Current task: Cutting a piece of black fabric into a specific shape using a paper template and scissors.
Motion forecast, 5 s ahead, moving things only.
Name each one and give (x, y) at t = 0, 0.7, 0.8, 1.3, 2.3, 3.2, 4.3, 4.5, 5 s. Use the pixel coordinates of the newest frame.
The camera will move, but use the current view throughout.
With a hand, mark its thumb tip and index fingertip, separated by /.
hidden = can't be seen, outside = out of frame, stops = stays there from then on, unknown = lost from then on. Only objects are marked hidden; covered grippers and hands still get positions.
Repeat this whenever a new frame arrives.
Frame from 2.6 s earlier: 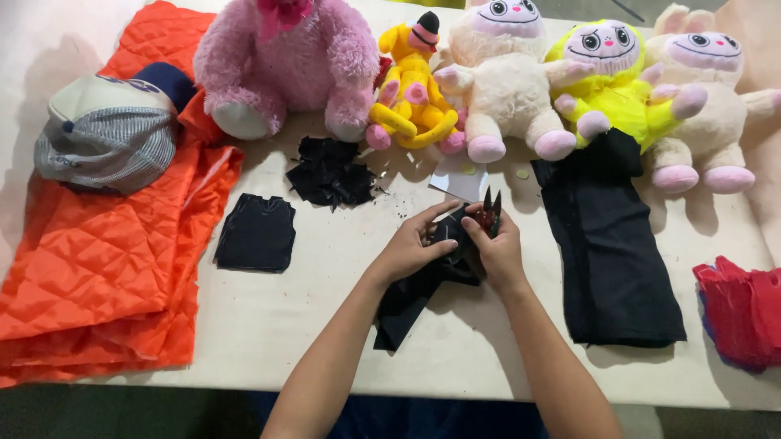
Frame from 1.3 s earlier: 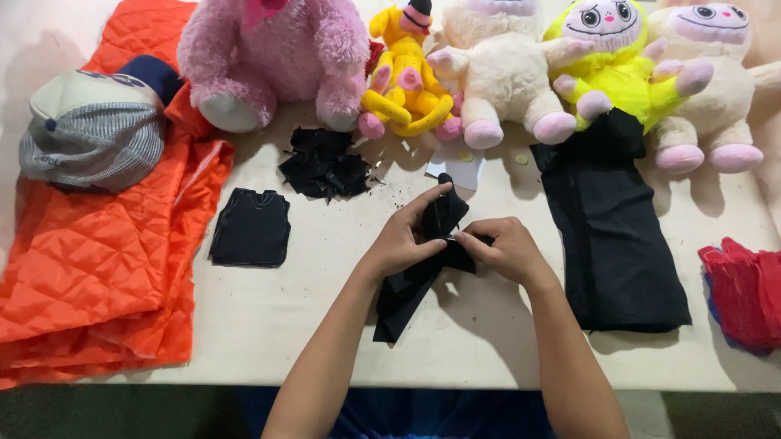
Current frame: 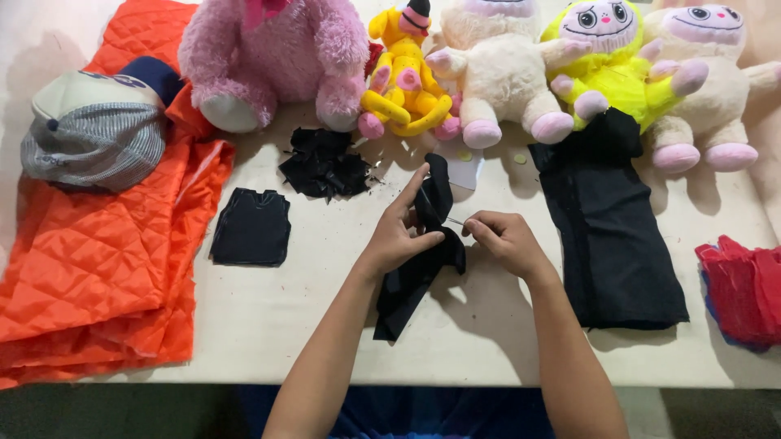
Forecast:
small thread snip scissors: (465, 224) (481, 205) (485, 206) (479, 210) (481, 204) (449, 220) stops
left hand: (445, 235)/(427, 160) (455, 234)/(449, 179) (452, 224)/(442, 179) (430, 202)/(421, 172) (447, 226)/(447, 202) (435, 219)/(431, 179) (438, 226)/(438, 180) (440, 227)/(440, 181) (438, 225)/(433, 174)
right hand: (470, 220)/(462, 235) (461, 204)/(462, 219) (462, 209)/(468, 220) (461, 218)/(467, 227) (465, 201)/(468, 214) (458, 215)/(445, 227) (453, 216)/(448, 239) (453, 215)/(444, 237) (459, 215)/(450, 234)

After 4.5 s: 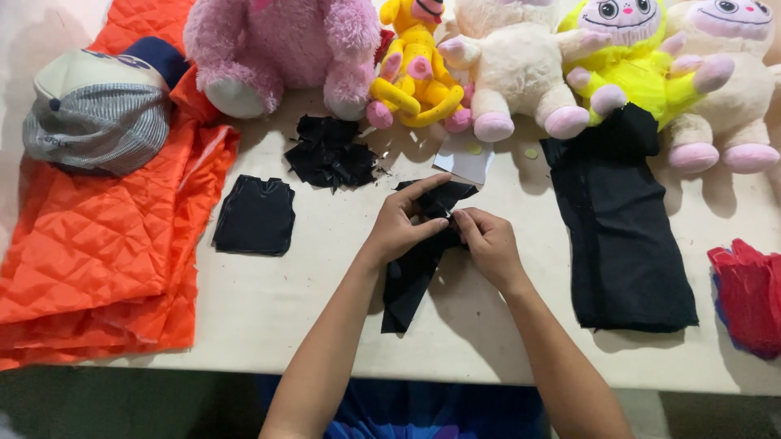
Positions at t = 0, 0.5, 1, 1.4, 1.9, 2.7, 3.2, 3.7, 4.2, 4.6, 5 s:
small thread snip scissors: (451, 216) (457, 215) (453, 215) (452, 215) (452, 214) (452, 211) (477, 199) (503, 198) (494, 200) (489, 200) (488, 195)
left hand: (447, 220)/(448, 173) (444, 219)/(441, 166) (452, 227)/(453, 175) (451, 228)/(452, 175) (455, 232)/(456, 175) (459, 239)/(461, 178) (450, 236)/(439, 163) (452, 210)/(456, 185) (452, 226)/(452, 187) (440, 208)/(443, 181) (438, 202)/(441, 177)
right hand: (459, 209)/(450, 231) (466, 209)/(456, 228) (462, 210)/(455, 231) (463, 209)/(456, 233) (463, 209)/(454, 231) (463, 208)/(459, 234) (473, 203)/(468, 217) (473, 197)/(485, 208) (465, 197)/(477, 210) (470, 198)/(472, 206) (480, 191)/(473, 194)

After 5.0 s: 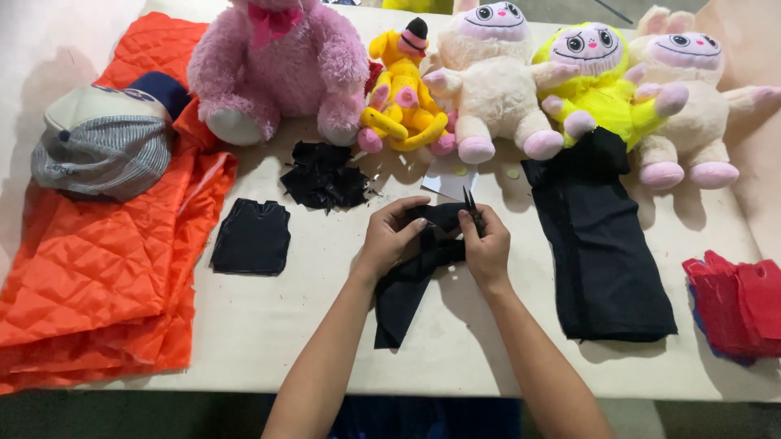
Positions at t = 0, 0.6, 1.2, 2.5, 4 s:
small thread snip scissors: (473, 212) (452, 225) (438, 229) stops
left hand: (426, 220)/(429, 196) (421, 218)/(420, 186) (426, 226)/(432, 196) (428, 224)/(423, 185) (440, 237)/(435, 189)
right hand: (466, 209)/(460, 212) (452, 226)/(440, 222) (445, 224)/(443, 252) (446, 227)/(430, 225) (445, 226)/(435, 227)

